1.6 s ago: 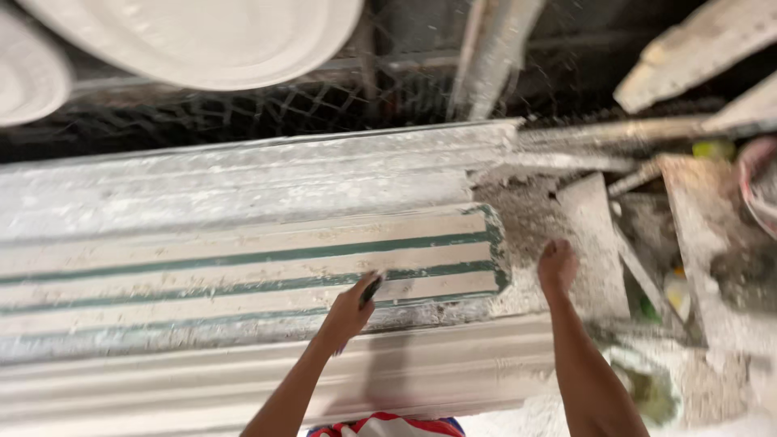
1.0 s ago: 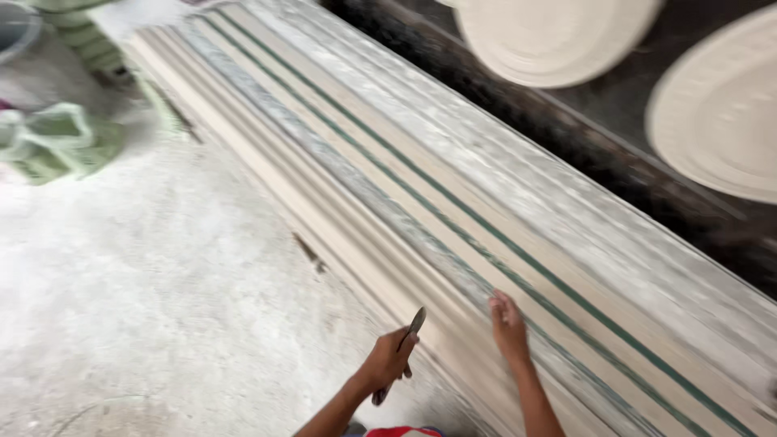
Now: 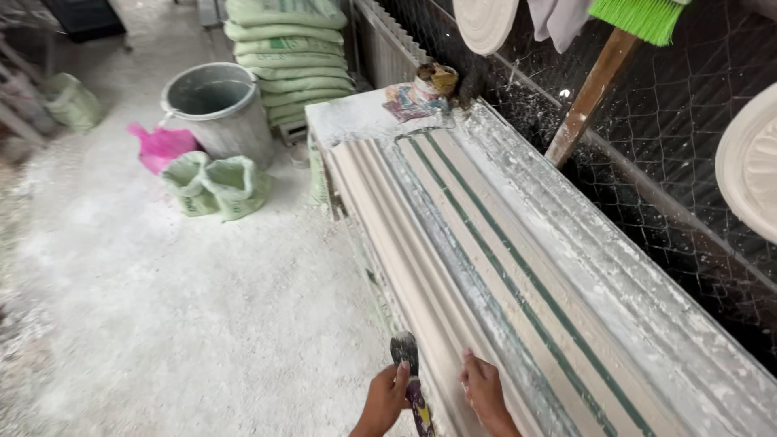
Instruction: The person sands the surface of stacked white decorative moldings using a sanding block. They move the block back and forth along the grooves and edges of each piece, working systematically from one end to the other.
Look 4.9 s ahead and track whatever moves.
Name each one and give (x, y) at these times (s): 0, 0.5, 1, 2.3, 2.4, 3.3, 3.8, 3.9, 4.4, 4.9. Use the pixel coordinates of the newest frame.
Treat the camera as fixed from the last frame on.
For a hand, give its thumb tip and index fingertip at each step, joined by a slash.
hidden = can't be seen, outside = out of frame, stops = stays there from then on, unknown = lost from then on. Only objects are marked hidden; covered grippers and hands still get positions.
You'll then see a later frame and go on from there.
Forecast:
putty knife with purple and yellow handle: (410, 379) (417, 217) (425, 119) (423, 108) (427, 111) (429, 132) (401, 135) (394, 116) (409, 96) (418, 102)
left hand: (405, 360)/(408, 383) (407, 206)/(407, 220) (419, 120)/(425, 109) (419, 117)/(423, 106) (419, 116)/(423, 106) (420, 127)/(427, 120) (391, 141)/(399, 130) (395, 120)/(409, 108) (400, 91)/(415, 100) (410, 95)/(417, 110)
right hand: (468, 357)/(466, 380) (417, 232)/(427, 224) (420, 119)/(431, 121) (420, 104)/(427, 102) (420, 107)/(427, 105) (417, 140)/(430, 147) (403, 183)/(417, 180) (413, 197)/(429, 198) (422, 194)/(438, 200) (421, 191)/(437, 198)

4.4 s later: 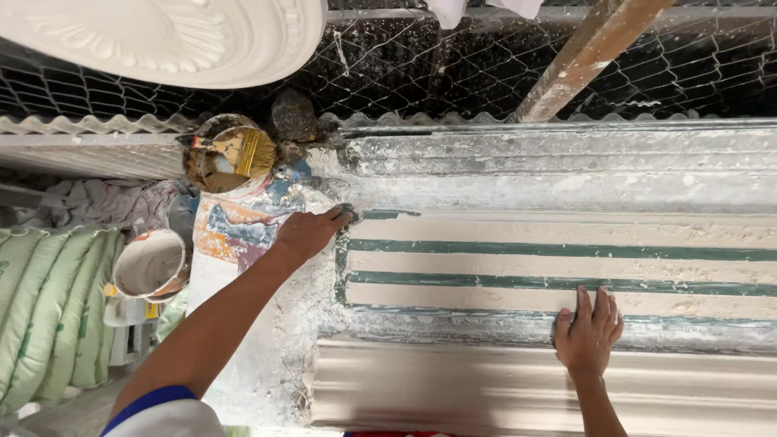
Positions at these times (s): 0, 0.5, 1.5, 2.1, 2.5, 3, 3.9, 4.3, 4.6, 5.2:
putty knife with purple and yellow handle: (339, 217) (373, 214) (429, 215) (384, 210) (414, 227) (377, 219) (508, 218) (485, 205) (479, 210) (459, 209)
left hand: (324, 227)/(350, 211) (351, 219)/(386, 224) (429, 225)/(438, 226) (389, 222)/(408, 220) (399, 228)/(432, 229) (349, 225)/(376, 226) (501, 225)/(516, 225) (479, 217)/(489, 213) (468, 220)/(497, 218) (456, 220)/(478, 212)
right hand: (565, 306)/(580, 285) (563, 307)/(579, 287) (562, 310)/(577, 289) (564, 304)/(581, 282) (566, 304)/(581, 282) (565, 305)/(582, 284) (565, 304)/(582, 281) (562, 302)/(580, 279) (576, 313)/(589, 288) (699, 263)/(710, 244)

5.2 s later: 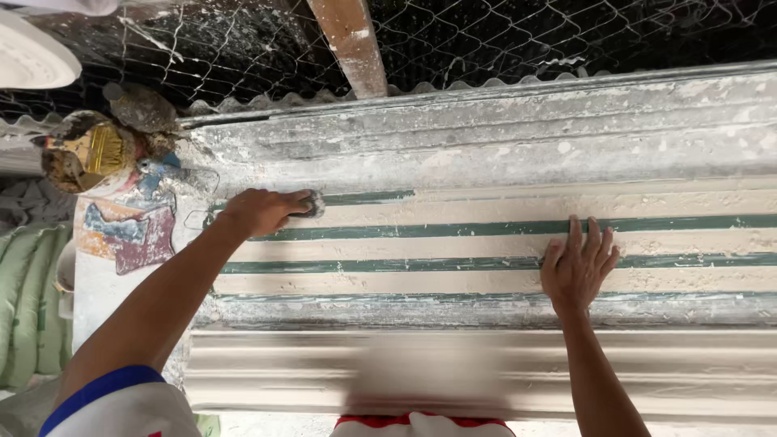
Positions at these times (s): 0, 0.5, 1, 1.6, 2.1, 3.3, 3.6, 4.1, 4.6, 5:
putty knife with purple and yellow handle: (301, 205) (354, 208) (400, 194) (402, 205) (488, 211) (502, 184) (558, 172) (542, 181) (548, 187) (612, 178)
left hand: (297, 217)/(326, 205) (344, 219)/(367, 211) (391, 203)/(417, 201) (393, 213)/(418, 208) (487, 224)/(496, 222) (494, 200)/(509, 187) (563, 181)/(557, 171) (538, 193)/(549, 185) (536, 193)/(553, 192) (618, 183)/(615, 177)
right hand: (558, 240)/(574, 217) (559, 234)/(573, 211) (561, 237)/(575, 213) (563, 241)/(577, 216) (560, 241)/(573, 215) (648, 238)/(654, 216) (740, 219)/(755, 199) (752, 218)/(761, 200) (757, 218)/(766, 199) (763, 217)/(767, 196)

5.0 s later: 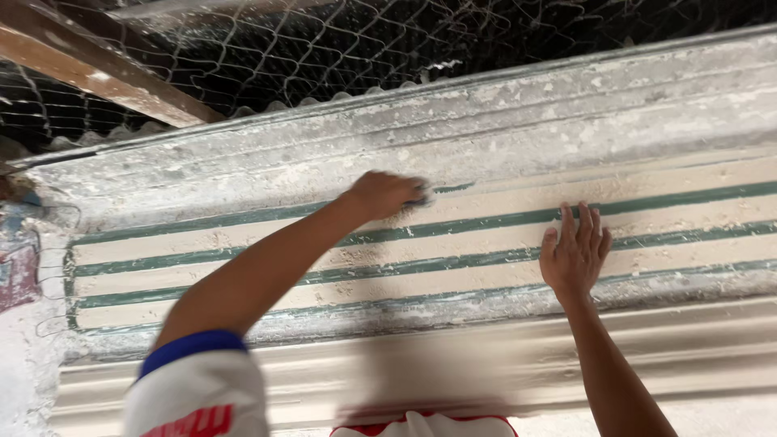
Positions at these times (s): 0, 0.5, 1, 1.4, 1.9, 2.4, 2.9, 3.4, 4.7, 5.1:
putty knife with purple and yellow handle: (410, 193) (419, 198) (450, 196) (376, 201) (405, 195) (480, 174) (520, 188) (475, 189) (496, 197) (580, 179)
left hand: (411, 198)/(419, 191) (412, 205)/(433, 204) (445, 206)/(455, 205) (376, 216)/(388, 205) (406, 207)/(424, 198) (469, 186)/(490, 165) (513, 186)/(533, 182) (472, 199)/(487, 192) (472, 216)/(508, 211) (575, 194)/(578, 195)
right hand: (552, 227)/(566, 204) (555, 226)/(569, 203) (547, 228)/(563, 204) (557, 229)/(570, 204) (569, 225)/(582, 200) (627, 219)/(638, 190) (721, 202)/(727, 182) (707, 210)/(718, 191) (712, 214)/(722, 190) (719, 215)/(731, 190)

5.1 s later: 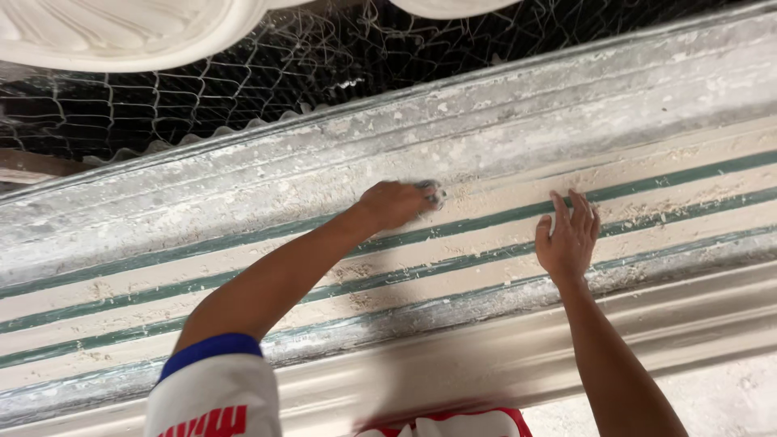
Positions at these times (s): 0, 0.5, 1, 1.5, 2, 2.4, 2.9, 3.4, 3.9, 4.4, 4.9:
putty knife with purple and yellow handle: (422, 195) (465, 189) (425, 196) (439, 190) (397, 196) (442, 198) (436, 191) (492, 183) (536, 164) (574, 154) (566, 160)
left hand: (418, 211)/(426, 211) (459, 202)/(461, 204) (426, 213)/(437, 204) (440, 208)/(459, 197) (408, 201)/(423, 186) (451, 208)/(458, 198) (425, 203)/(456, 198) (485, 196)/(508, 195) (527, 177)/(547, 173) (570, 164)/(581, 160) (553, 173)/(571, 173)
right hand: (549, 216)/(557, 192) (562, 215)/(570, 190) (557, 214)/(565, 189) (558, 211)/(568, 187) (572, 216)/(578, 190) (623, 194)/(626, 172) (620, 196)/(622, 174) (626, 197)/(629, 175) (629, 196)/(632, 173) (631, 198)/(635, 174) (649, 197)/(653, 174)

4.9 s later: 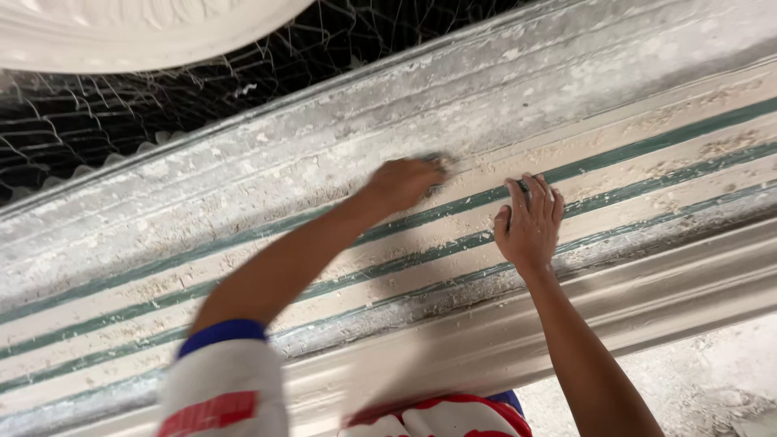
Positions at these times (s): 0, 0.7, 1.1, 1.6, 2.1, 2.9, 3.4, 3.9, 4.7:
putty knife with purple and yellow handle: (430, 170) (483, 158) (481, 159) (422, 186) (439, 191) (573, 135) (517, 174) (518, 170) (614, 123)
left hand: (417, 186)/(438, 182) (463, 173)/(487, 169) (466, 181)/(489, 177) (418, 201)/(440, 187) (449, 202)/(463, 190) (550, 152)/(563, 149) (518, 187)/(534, 178) (523, 182)/(541, 175) (595, 141)/(625, 135)
right hand: (508, 206)/(511, 180) (501, 208)/(510, 185) (516, 214)/(512, 206) (699, 136)/(695, 134) (700, 142)/(702, 128) (696, 144)/(702, 126) (690, 149)/(698, 129) (692, 147)/(697, 129) (677, 157)/(678, 135)

